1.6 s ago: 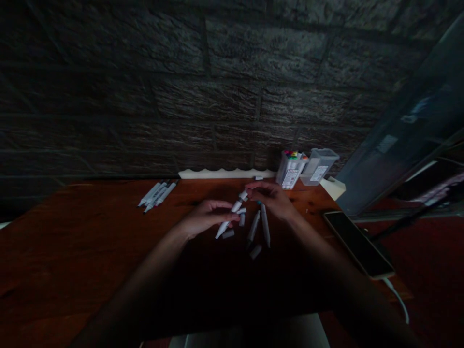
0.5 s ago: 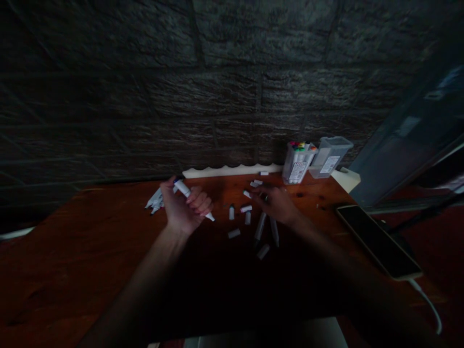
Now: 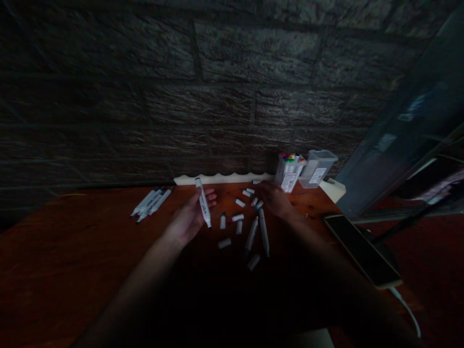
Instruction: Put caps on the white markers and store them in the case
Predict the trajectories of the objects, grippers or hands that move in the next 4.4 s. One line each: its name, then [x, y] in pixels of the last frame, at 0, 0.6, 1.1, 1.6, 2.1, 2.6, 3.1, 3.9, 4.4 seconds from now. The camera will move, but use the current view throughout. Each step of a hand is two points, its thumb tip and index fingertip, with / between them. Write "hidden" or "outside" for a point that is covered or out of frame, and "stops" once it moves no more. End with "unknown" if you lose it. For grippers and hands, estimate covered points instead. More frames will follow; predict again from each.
white marker with purple ends: [204, 204] [211, 198] [215, 197] [228, 205] [238, 214] [204, 214] [198, 209] [203, 212] [197, 216]
white cap with purple end: [199, 184] [192, 190] [196, 191] [207, 201] hidden hidden hidden hidden hidden
white cap with purple end: [257, 182] [254, 181] [244, 208] [250, 211] [248, 208] [199, 208] [191, 198] [207, 190] [194, 201]
left hand: [202, 193]/[212, 192] [207, 193]/[210, 191] [212, 194]/[216, 191] [224, 204]/[222, 197] [239, 228]/[243, 228] [188, 190]/[198, 221] [176, 182]/[191, 216] [211, 193]/[211, 194] [192, 184]/[201, 208]
right hand: [264, 192]/[257, 186] [257, 186]/[257, 184] [254, 209]/[251, 202] [257, 207]/[255, 207] [257, 212]/[250, 201] [263, 204]/[259, 208] [266, 206]/[261, 207] stops

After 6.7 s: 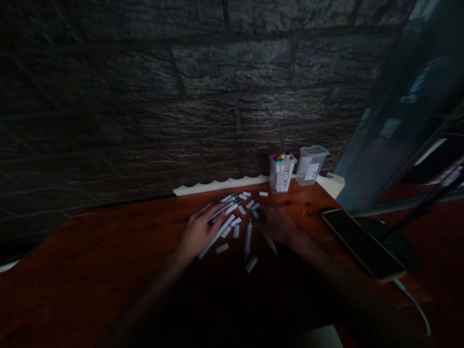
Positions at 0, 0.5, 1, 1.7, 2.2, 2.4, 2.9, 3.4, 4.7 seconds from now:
white marker with teal ends: [267, 238] [237, 235] [222, 214] [207, 199] [212, 203] [213, 203] [217, 205] [234, 215] [251, 237]
white cap with teal end: [252, 207] [246, 206] [227, 193] [189, 189] [193, 200] [194, 201] [195, 201] hidden hidden
white cap with teal end: [254, 207] [254, 207] [254, 207] [255, 200] [254, 202] [255, 200] [244, 207] [253, 209] [271, 234]
left hand: [224, 217]/[228, 206] [241, 232]/[247, 227] [229, 216]/[228, 200] [208, 201]/[201, 196] [212, 203]/[204, 204] [212, 204]/[203, 206] [207, 198]/[210, 204] [224, 219]/[230, 222] [247, 243]/[244, 247]
right hand: [255, 218]/[256, 209] [247, 211]/[247, 202] [255, 204]/[251, 199] [253, 207]/[251, 200] [252, 205]/[252, 200] [252, 204]/[252, 200] [249, 207]/[249, 207] [256, 200]/[260, 212] [268, 190]/[262, 216]

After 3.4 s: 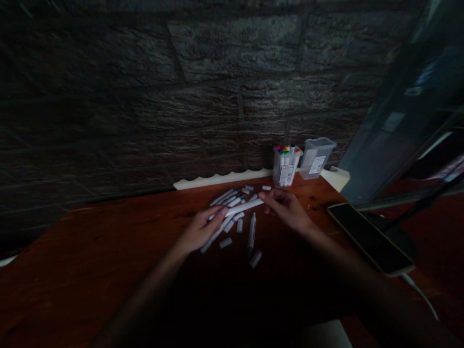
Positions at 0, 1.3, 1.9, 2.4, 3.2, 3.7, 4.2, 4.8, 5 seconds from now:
white marker with purple ends: [215, 235] [215, 235] [215, 235] [215, 235] [215, 235] [216, 234] [216, 233] [230, 228] [235, 233]
white marker with teal ends: [238, 209] [257, 232] [257, 229] [257, 227] [257, 235] [241, 209] [275, 207] [256, 228] [247, 233]
white cap with teal end: [257, 202] [276, 228] [275, 224] [275, 224] [274, 233] [258, 202] hidden hidden hidden
left hand: [227, 212]/[232, 216] [251, 238]/[248, 241] [249, 238]/[253, 233] [247, 234]/[250, 229] [252, 241]/[255, 234] [238, 219]/[239, 208] [225, 222]/[224, 218] [232, 220]/[237, 219] [241, 226]/[246, 225]
right hand: [260, 194]/[264, 205] [273, 182]/[267, 209] [273, 180]/[265, 205] [282, 175]/[271, 200] [272, 188]/[269, 220] [264, 191]/[254, 204] [283, 174]/[281, 188] [263, 189]/[258, 199] [255, 200]/[254, 211]

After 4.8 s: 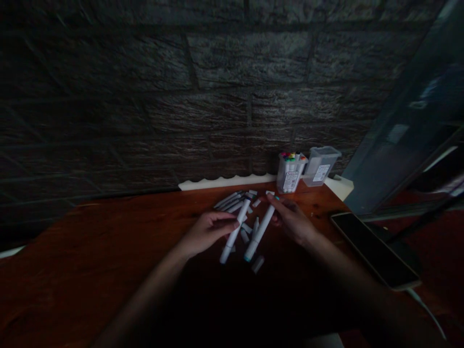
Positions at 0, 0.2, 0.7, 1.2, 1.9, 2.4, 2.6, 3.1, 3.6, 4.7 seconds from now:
white marker with purple ends: [236, 231] [241, 235] [264, 193] [308, 134] hidden hidden hidden hidden hidden hidden
white marker with teal ends: [260, 232] [251, 237] [271, 197] [315, 136] hidden hidden hidden hidden hidden hidden
white marker with grey tip: [254, 231] [254, 231] [254, 231] [254, 231] [254, 231] [254, 231] [254, 231] [254, 231] [253, 240] [245, 224]
left hand: [236, 223]/[241, 222] [245, 229]/[250, 229] [229, 206]/[239, 215] [222, 201]/[229, 208] [221, 201]/[228, 207] [219, 205]/[224, 207] [221, 208]/[224, 203] [226, 211]/[227, 211] [226, 212]/[227, 210] [223, 208]/[224, 207]
right hand: [269, 194]/[263, 203] [261, 204]/[258, 215] [287, 176]/[285, 183] [320, 116]/[327, 120] [291, 147]/[291, 146] [259, 188]/[267, 202] [265, 196]/[275, 210] [261, 208]/[272, 221] [261, 231]/[252, 233] [261, 226]/[256, 223]

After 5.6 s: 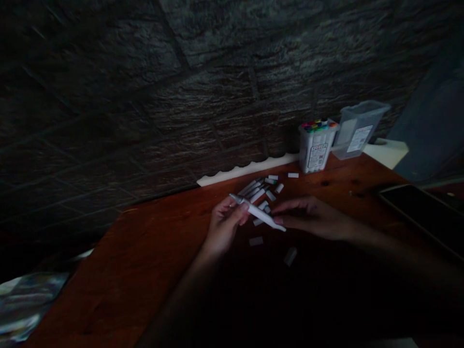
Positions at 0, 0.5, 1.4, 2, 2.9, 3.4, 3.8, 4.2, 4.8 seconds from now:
white marker with grey tip: [260, 214] [254, 207] [241, 203] [226, 199] [215, 193] [215, 192] [226, 194] [237, 202] [228, 199]
bunch of uncapped white markers: [252, 191] [252, 191] [252, 191] [252, 191] [245, 201] [254, 201] stops
white marker with green tip: hidden hidden hidden hidden hidden [236, 192] [285, 214] [309, 203] [311, 205]
left hand: [247, 205]/[246, 212] [241, 195]/[242, 206] [243, 196]/[241, 194] [221, 190]/[221, 187] [210, 186]/[211, 182] [208, 185]/[208, 182] [223, 190]/[221, 185] [238, 196]/[236, 193] [229, 191]/[226, 188]
right hand: [275, 223]/[264, 218] [277, 211]/[269, 215] [273, 216]/[262, 218] [274, 208]/[267, 212] [248, 192]/[247, 198] [251, 191]/[249, 193] [266, 213]/[260, 210] [270, 206]/[263, 206] [277, 204]/[274, 203]

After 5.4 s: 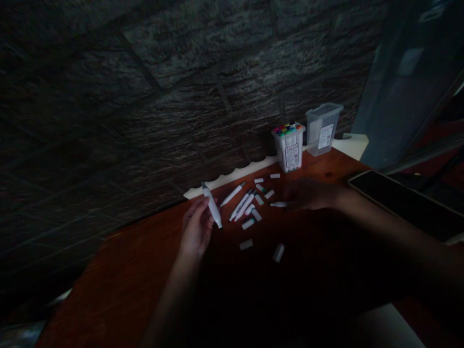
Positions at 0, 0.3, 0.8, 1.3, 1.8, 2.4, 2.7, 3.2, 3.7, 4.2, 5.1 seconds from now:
white marker with green tip: [286, 204] [297, 196] stops
white marker cap: [248, 223] [248, 223] [272, 214] [276, 210] hidden hidden hidden hidden hidden hidden hidden
white cap with pink end: [278, 252] [278, 252] [278, 252] [278, 252] [278, 252] [278, 252] [278, 252] [274, 243] [257, 214] stops
white marker cap: [259, 200] [259, 200] [259, 200] [259, 200] [258, 197] [268, 201] [273, 203] stops
white cap with green end: [260, 188] [260, 188] [260, 188] [260, 188] [260, 188] [260, 188] [260, 188] [260, 188] [260, 188] [261, 187] [262, 244]
right hand: [286, 207]/[290, 205] [260, 221]/[251, 209] [273, 219]/[269, 219] [276, 210]/[272, 212] [257, 209]/[252, 207] [260, 205]/[255, 205] [268, 196]/[262, 196] [274, 251]/[268, 250] [272, 189]/[267, 189] [264, 191]/[258, 187] [275, 240]/[265, 244]

